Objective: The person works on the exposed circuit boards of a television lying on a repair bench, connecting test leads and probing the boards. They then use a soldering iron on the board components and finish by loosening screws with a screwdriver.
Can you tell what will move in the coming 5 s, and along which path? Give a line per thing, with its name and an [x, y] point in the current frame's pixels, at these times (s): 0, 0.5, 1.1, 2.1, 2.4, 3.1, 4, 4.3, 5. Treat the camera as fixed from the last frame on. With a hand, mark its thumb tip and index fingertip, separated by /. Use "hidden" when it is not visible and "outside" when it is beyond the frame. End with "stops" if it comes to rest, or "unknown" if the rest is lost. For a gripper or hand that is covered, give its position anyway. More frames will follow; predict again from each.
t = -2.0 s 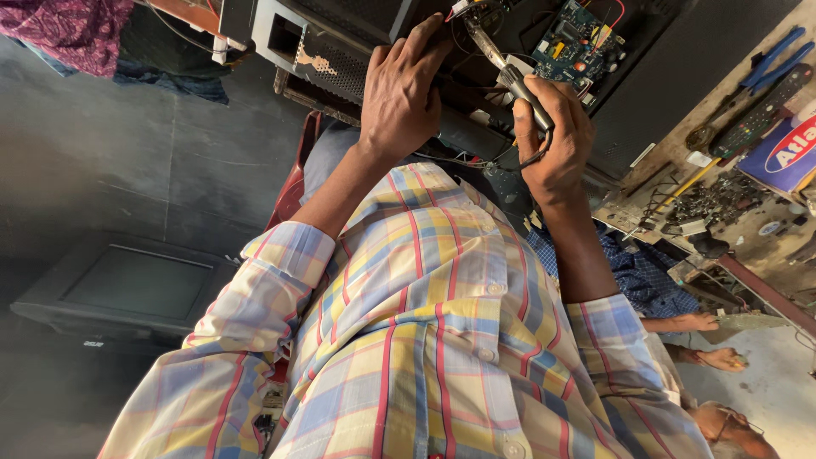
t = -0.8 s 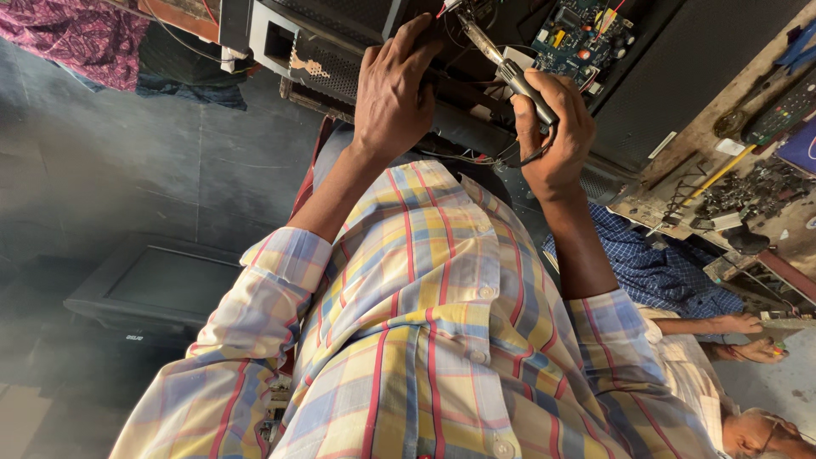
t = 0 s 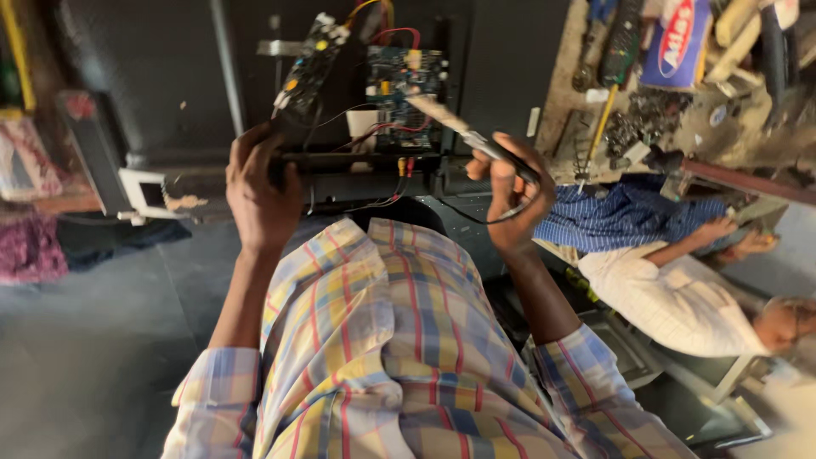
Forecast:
soldering iron: [474, 138] [548, 200] [534, 204] [561, 211] [563, 208] [577, 187] stops
green and yellow screwdriver: [609, 102] [609, 102] [609, 102] [609, 102] [609, 102] [609, 102] [623, 65] [630, 45] outside
small narrow circuit board: [310, 66] [312, 63] [312, 63] [312, 63] [312, 63] [312, 63] [312, 60] [318, 50] [327, 52]
left hand: [286, 167]/[279, 135] [272, 166]/[270, 139] [258, 165]/[257, 139] [259, 165]/[258, 138] [257, 165]/[257, 139] [251, 170]/[251, 138] [297, 77]/[282, 48] [334, 63]/[312, 21] [336, 78]/[316, 40]
right hand: [501, 165]/[504, 139] [521, 222]/[535, 203] [506, 221]/[523, 202] [545, 253]/[547, 224] [551, 252]/[551, 223] [594, 215]/[598, 187] unknown

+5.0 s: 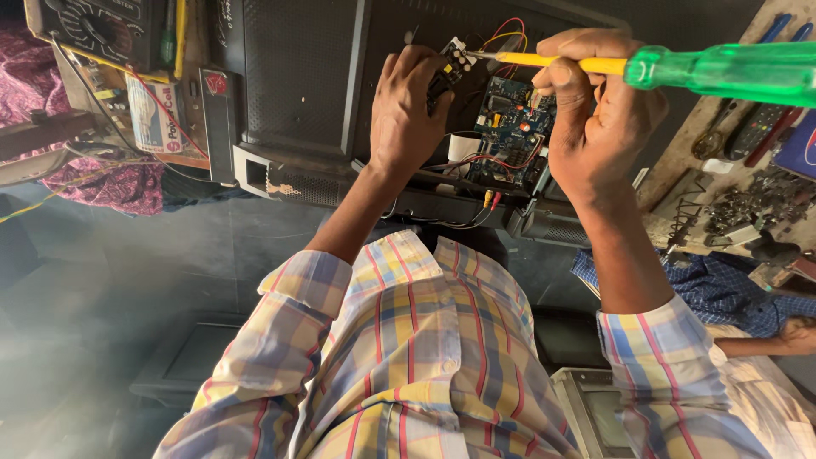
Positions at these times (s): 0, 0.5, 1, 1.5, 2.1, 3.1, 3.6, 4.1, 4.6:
green and yellow screwdriver: [637, 68] [624, 56] [615, 86] [608, 67] [619, 62] [605, 61] [601, 71] [597, 70] [584, 79]
right hand: [560, 59]/[569, 51] [556, 50]/[565, 48] [551, 74]/[561, 61] [521, 67]/[546, 51] [521, 63]/[547, 48] [496, 57]/[522, 49] [492, 59]/[511, 42] [496, 60]/[513, 42] [492, 59]/[506, 46]

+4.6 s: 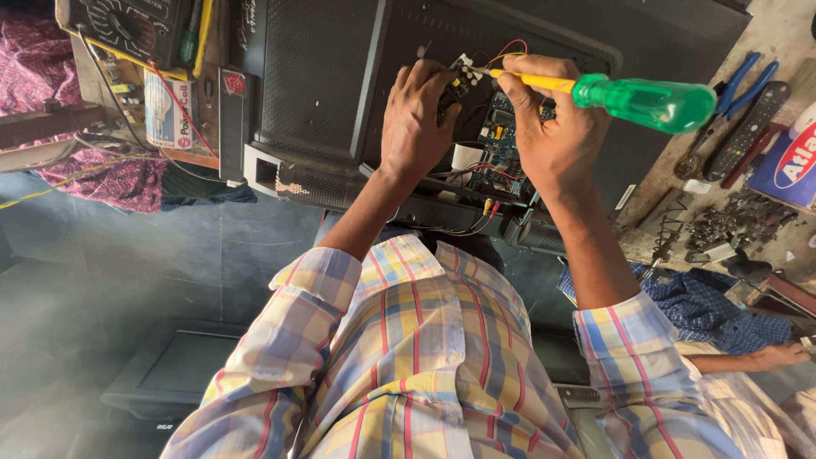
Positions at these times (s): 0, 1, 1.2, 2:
green and yellow screwdriver: [592, 91] [626, 130] [583, 191] [532, 187]
small narrow circuit board: [455, 83] [438, 95] [443, 92] [446, 93]
left hand: [455, 109]/[451, 74] [413, 144]/[394, 101] [419, 137]/[399, 93] [422, 133]/[396, 90]
right hand: [501, 74]/[515, 63] [517, 112]/[532, 97] [477, 159]/[486, 145] [446, 157]/[447, 145]

